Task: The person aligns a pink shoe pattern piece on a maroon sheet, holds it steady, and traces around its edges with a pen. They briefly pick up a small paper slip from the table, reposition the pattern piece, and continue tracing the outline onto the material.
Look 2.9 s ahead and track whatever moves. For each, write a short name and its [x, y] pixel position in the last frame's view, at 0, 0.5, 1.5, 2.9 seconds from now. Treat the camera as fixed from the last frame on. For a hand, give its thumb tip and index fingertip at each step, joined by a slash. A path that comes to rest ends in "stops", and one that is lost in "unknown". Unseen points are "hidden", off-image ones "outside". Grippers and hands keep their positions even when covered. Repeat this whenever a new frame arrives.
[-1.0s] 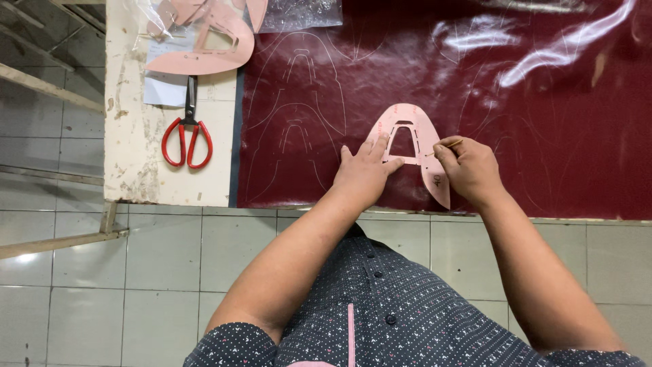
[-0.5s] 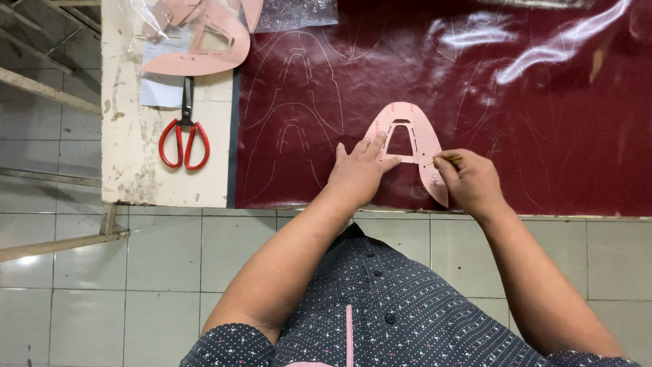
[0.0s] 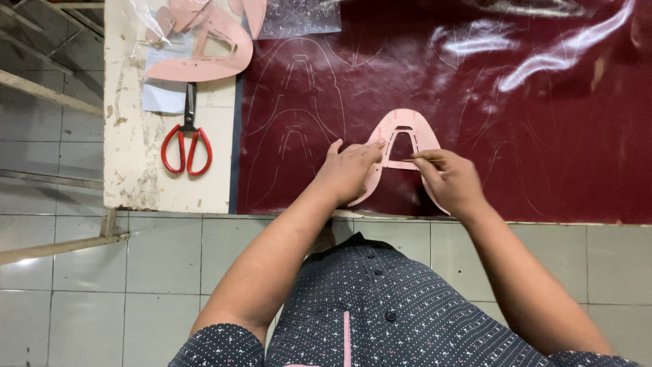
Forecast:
pink shoe pattern piece: [404, 151] [406, 152] [402, 160] [405, 88]
thin tracing pen: [422, 159] [397, 163] [442, 150] [472, 113]
left hand: [365, 181]/[377, 160] [361, 188]/[374, 168] [377, 189]/[382, 145] [351, 135]/[355, 112]
right hand: [418, 162]/[418, 158] [392, 165]/[391, 159] [439, 150]/[433, 160] [462, 120]/[457, 110]

